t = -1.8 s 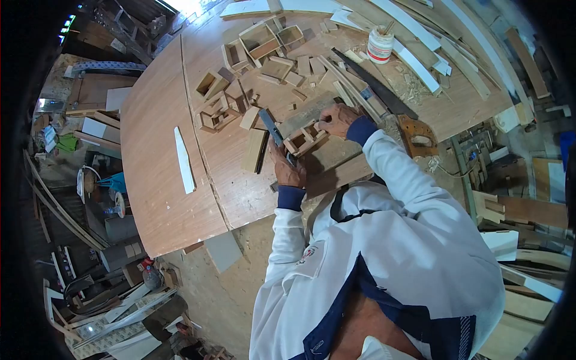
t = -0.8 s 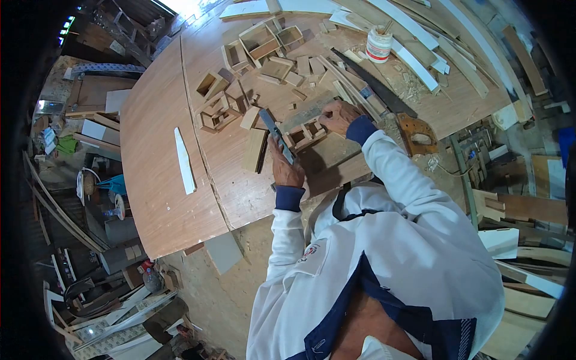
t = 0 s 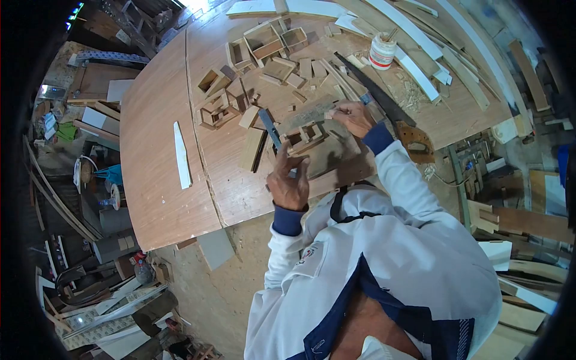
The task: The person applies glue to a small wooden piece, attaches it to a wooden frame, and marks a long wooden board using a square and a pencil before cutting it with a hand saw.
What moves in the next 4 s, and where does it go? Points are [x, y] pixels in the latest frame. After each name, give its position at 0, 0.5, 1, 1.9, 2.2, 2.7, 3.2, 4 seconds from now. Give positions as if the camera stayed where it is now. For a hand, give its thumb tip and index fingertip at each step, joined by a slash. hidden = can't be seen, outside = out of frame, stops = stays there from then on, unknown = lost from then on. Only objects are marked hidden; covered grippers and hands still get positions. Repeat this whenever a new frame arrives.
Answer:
tiny wooden block: [328, 115] [361, 105] [364, 112] [364, 92] [368, 79] [370, 85] [373, 89] [373, 90]
thin wooden glue applicator stick: [391, 34] [391, 34] [391, 34] [425, 57] [413, 83] [402, 97] [401, 100] [396, 106]
left hand: [304, 161]/[289, 141] [362, 111]/[358, 98] [364, 115]/[364, 106] [365, 93]/[363, 84] [368, 82]/[367, 75] [366, 88]/[363, 76] [371, 92]/[358, 79] [370, 93]/[355, 79]
right hand: [332, 114]/[336, 116] [370, 104]/[360, 101] [395, 40]/[402, 36] [451, 73]/[449, 74] [437, 111]/[431, 103] [428, 118]/[423, 112] [427, 119]/[424, 112] [424, 120]/[419, 123]

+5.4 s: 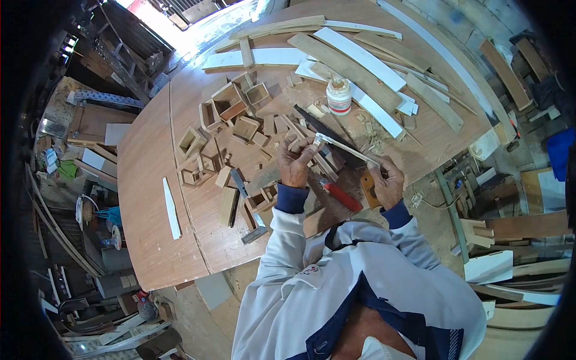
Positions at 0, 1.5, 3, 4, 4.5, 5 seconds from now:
tiny wooden block: [318, 141] [318, 146] [317, 148] stops
left hand: [313, 147]/[299, 136] [316, 151]/[299, 140] [312, 155]/[299, 144] [318, 159]/[300, 145] [318, 159]/[301, 146] [313, 157]/[300, 148]
right hand: [371, 164]/[370, 157] [376, 163]/[376, 157] [373, 169]/[372, 163] [378, 168]/[377, 162] [372, 171]/[369, 165] [367, 174]/[367, 169]

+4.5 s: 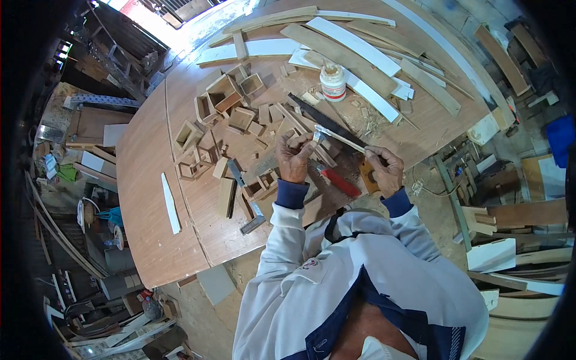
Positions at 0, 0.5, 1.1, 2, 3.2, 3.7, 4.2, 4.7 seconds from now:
tiny wooden block: [317, 136] [314, 136] [313, 136] [314, 136] [315, 142] [318, 140] [311, 158] [301, 171]
thin wooden glue applicator stick: [343, 139] [340, 142] [344, 138] [341, 144] [347, 144] [357, 128] [347, 61] hidden
left hand: [313, 144]/[296, 132] [308, 142]/[295, 134] [309, 142]/[294, 133] [310, 142]/[292, 133] [310, 148]/[291, 128] [315, 147]/[294, 130] [307, 167]/[306, 161] [301, 178]/[285, 160]
right hand: [368, 154]/[366, 148] [363, 158]/[363, 152] [371, 154]/[370, 149] [371, 154]/[368, 148] [379, 146]/[377, 144] [383, 139]/[380, 135] [367, 57]/[364, 53] [328, 66]/[318, 44]

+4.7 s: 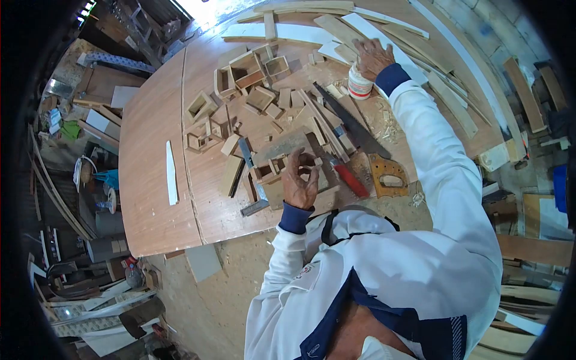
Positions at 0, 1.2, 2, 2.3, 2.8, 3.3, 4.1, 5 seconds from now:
tiny wooden block: [318, 162] [320, 178] [290, 162] stops
left hand: [316, 169]/[303, 147] [318, 184]/[301, 162] [274, 196]/[250, 193] [275, 196]/[253, 191] [275, 195]/[254, 189] [276, 194]/[256, 186] [276, 193]/[249, 187] [276, 194]/[249, 186]
right hand: [361, 63]/[355, 39] [330, 181]/[325, 177] [293, 161]/[292, 157] [292, 162]/[289, 157] [293, 162]/[289, 158] [294, 159]/[289, 152] [293, 162]/[289, 153] [287, 159]/[292, 157]

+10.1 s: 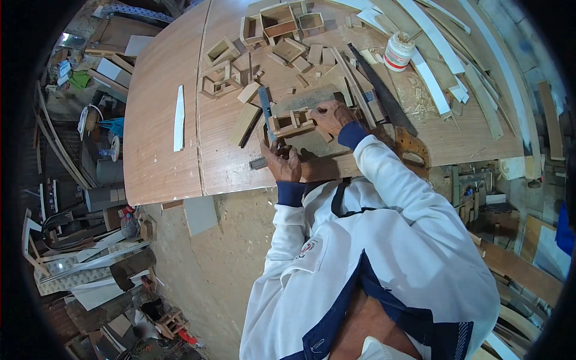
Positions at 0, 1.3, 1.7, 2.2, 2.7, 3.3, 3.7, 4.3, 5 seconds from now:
small wooden frame with crosspieces: [292, 122] [292, 122] [292, 122] [292, 122] [293, 123] [292, 122] [294, 116] [296, 86] [254, 57]
left hand: [292, 149]/[264, 138] [292, 150]/[265, 138] [292, 150]/[265, 139] [292, 151]/[265, 140] [287, 144]/[257, 124] [288, 138]/[262, 111] [288, 133]/[256, 107] [288, 99]/[263, 82] [258, 65]/[231, 66]
right hand: [314, 116]/[316, 115] [318, 117]/[316, 114] [318, 118]/[317, 116] [310, 113]/[319, 115] [332, 112]/[336, 116] [360, 113]/[364, 129] [344, 121]/[349, 137] [352, 132]/[352, 141] [346, 122]/[355, 133]

